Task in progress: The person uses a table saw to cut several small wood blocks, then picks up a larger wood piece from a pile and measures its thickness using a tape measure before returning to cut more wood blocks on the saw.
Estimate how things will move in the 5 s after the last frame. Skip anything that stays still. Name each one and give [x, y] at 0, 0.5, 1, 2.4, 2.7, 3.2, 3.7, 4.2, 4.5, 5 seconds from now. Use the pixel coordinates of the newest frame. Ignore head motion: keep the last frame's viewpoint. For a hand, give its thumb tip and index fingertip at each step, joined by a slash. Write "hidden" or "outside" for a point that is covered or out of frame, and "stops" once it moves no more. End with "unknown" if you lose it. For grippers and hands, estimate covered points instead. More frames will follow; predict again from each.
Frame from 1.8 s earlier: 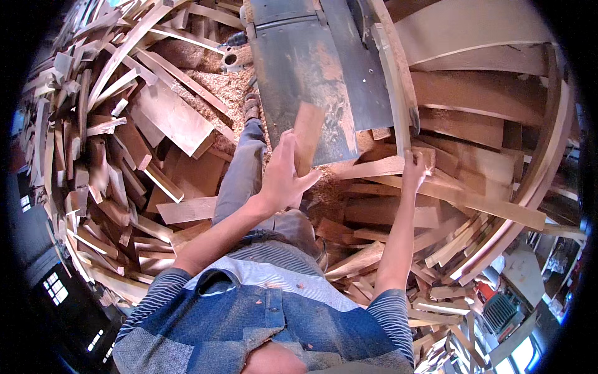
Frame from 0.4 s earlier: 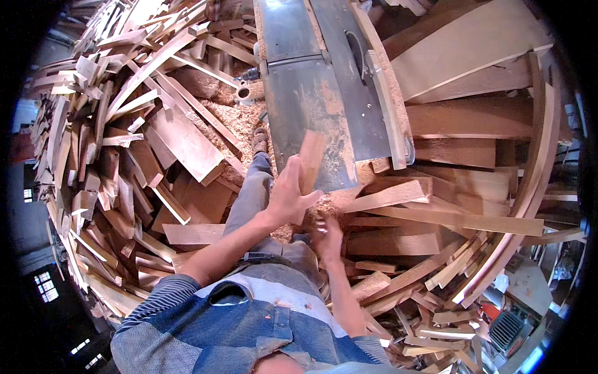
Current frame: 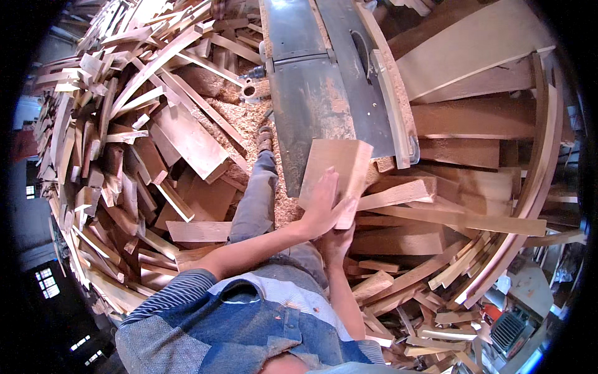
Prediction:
square wood block: [335, 176] [340, 175] [322, 157] [326, 153] [318, 152] [322, 158] [321, 154] [323, 158] [331, 159] [364, 137]
left hand: [348, 199]/[333, 175] [300, 212]/[292, 188] [303, 207]/[308, 185] [303, 193]/[311, 177] [301, 191]/[309, 175] [307, 196]/[312, 180] [306, 192]/[302, 159] [313, 184]/[294, 159] [322, 174]/[303, 156] [362, 177]/[359, 151]
right hand: [323, 219]/[343, 210] [345, 214]/[342, 207] [354, 223]/[349, 223] [320, 283]/[319, 284] [323, 281]/[320, 277] [342, 280]/[340, 280] [367, 241]/[365, 244] [346, 192]/[343, 189] [357, 194]/[353, 190] [386, 193]/[385, 191]

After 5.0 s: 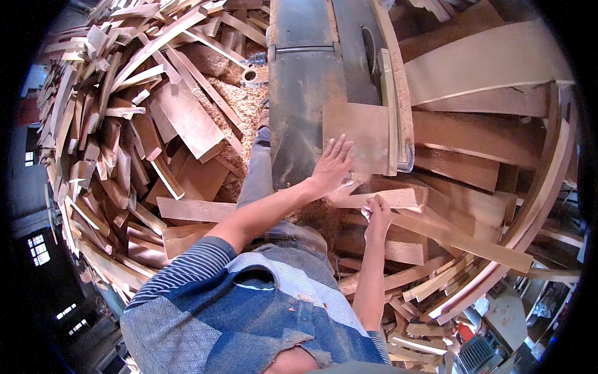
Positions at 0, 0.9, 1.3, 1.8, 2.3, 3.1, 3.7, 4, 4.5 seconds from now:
square wood block: [356, 138] [359, 112] [358, 107] [357, 102] [357, 99] [355, 105] [354, 98] [355, 96] [355, 92]
left hand: [349, 178]/[349, 152] [365, 149]/[365, 127] [365, 142]/[363, 118] [364, 139]/[363, 114] [354, 123]/[335, 100] [350, 139]/[335, 113] [351, 127]/[336, 101] [351, 123]/[337, 98] [351, 118]/[338, 95]
right hand: [372, 197]/[372, 194] [386, 179]/[391, 171] [390, 146]/[393, 131] [392, 134]/[390, 123] [385, 137]/[386, 125] [386, 148]/[389, 136] [390, 132]/[390, 120] [391, 130]/[390, 116] [391, 127]/[389, 112]

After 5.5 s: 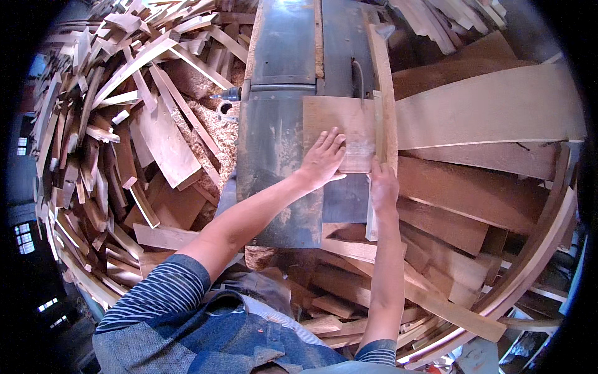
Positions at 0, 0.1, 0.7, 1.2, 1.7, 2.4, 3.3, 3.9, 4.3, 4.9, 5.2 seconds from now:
square wood block: [339, 134] [339, 132] [340, 127] [340, 120] [340, 116] [340, 112] [340, 101] [340, 94] [340, 90] [338, 73] [329, 47]
narrow wood strip: hidden hidden hidden hidden hidden hidden hidden hidden hidden [371, 76] [370, 53]
left hand: [343, 175]/[342, 147] [343, 174]/[343, 146] [343, 166]/[344, 139] [344, 160]/[343, 134] [344, 154]/[344, 128] [344, 149]/[343, 123] [344, 137]/[343, 110] [345, 129]/[343, 103] [346, 126]/[344, 98] [345, 107]/[345, 81] [334, 78]/[333, 55]
right hand: [375, 173]/[375, 157] [372, 172]/[375, 156] [375, 167]/[377, 149] [376, 158]/[377, 143] [373, 154]/[377, 138] [377, 148]/[376, 134] [377, 136]/[375, 125] [379, 129]/[375, 115] [380, 126]/[375, 109] [381, 109]/[376, 92] [387, 83]/[380, 68]

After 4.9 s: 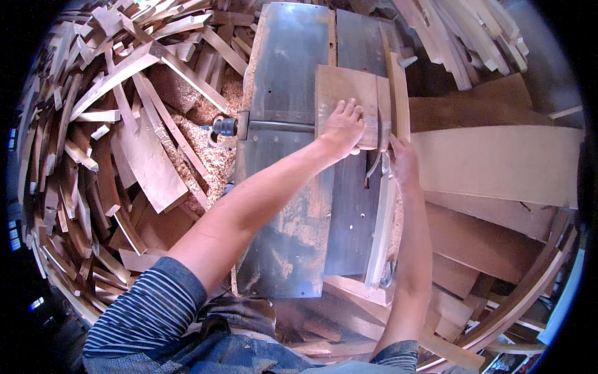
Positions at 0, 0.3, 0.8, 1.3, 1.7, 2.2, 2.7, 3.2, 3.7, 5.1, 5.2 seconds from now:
square wood block: [349, 108] [342, 75] [328, 49] [330, 43] [319, 149] [341, 253] [348, 238] [347, 221] [353, 200] [356, 183] [357, 182]
narrow wood strip: [384, 113] [382, 81] [379, 60] [396, 164] [269, 260] [272, 273] stops
left hand: [354, 149]/[357, 119] [344, 114]/[346, 85] [331, 87]/[318, 53] [330, 72]/[316, 47] [290, 189]/[284, 154] [322, 295]/[322, 265] [337, 282]/[342, 259] [338, 262]/[343, 242] [343, 239]/[346, 217] [346, 223]/[350, 197] [346, 222]/[350, 196]
right hand: [391, 152]/[388, 133] [399, 121]/[394, 103] [388, 79]/[398, 78] [417, 211]/[422, 207] [275, 277]/[289, 267] [338, 280]/[333, 273] [353, 267]/[342, 273] [355, 247]/[347, 255] [361, 228]/[352, 240] [365, 212]/[357, 224] [365, 212]/[357, 225]

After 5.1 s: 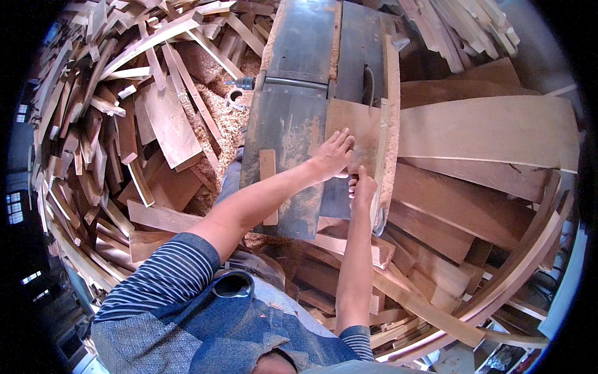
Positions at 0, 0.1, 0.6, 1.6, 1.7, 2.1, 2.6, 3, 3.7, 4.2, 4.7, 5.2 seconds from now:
square wood block: [353, 137] [353, 137] [355, 132] [355, 120] [355, 119] [357, 115] [356, 109] [356, 104] [357, 97] [356, 89] [346, 41] [347, 39]
narrow wood strip: hidden hidden hidden hidden hidden hidden hidden hidden hidden [380, 96] [382, 59] [398, 54]
left hand: [343, 173]/[347, 149] [343, 173]/[347, 148] [344, 169]/[349, 143] [346, 156]/[350, 132] [347, 155]/[349, 130] [347, 151]/[351, 125] [348, 144]/[351, 119] [349, 139]/[351, 115] [350, 130]/[352, 107] [351, 123]/[354, 100] [335, 66]/[336, 53] [351, 64]/[338, 43]
right hand: [361, 166]/[354, 177] [360, 166]/[353, 178] [373, 173]/[376, 159] [376, 160]/[377, 147] [376, 159]/[378, 145] [377, 155]/[378, 140] [378, 149]/[379, 135] [378, 143]/[379, 130] [379, 136]/[381, 124] [382, 129]/[380, 116] [390, 82]/[391, 75] [399, 61]/[409, 62]

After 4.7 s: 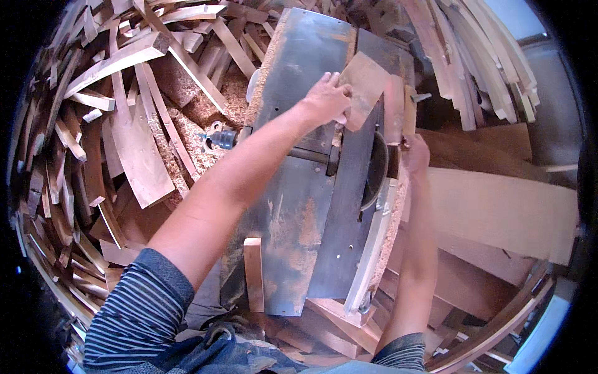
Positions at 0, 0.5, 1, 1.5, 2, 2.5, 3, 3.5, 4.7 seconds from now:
square wood block: [360, 90] [362, 87] [358, 114] [326, 266] [334, 264] [346, 254] [355, 233] [355, 225] [358, 209]
narrow wood strip: [393, 109] [411, 105] [354, 280] [271, 278] stops
left hand: [341, 121]/[344, 103] [362, 122]/[350, 89] [336, 130]/[333, 121] [325, 296]/[318, 266] [311, 298]/[322, 280] [325, 285]/[330, 269] [328, 265]/[339, 243] [332, 259]/[340, 238] [335, 245]/[342, 224]
right hand: [399, 144]/[402, 134] [415, 121]/[425, 122] [355, 301]/[359, 293] [299, 305]/[309, 294] [335, 288]/[329, 286] [356, 287]/[361, 276] [361, 267]/[366, 254] [366, 262]/[367, 249] [367, 245]/[371, 232]

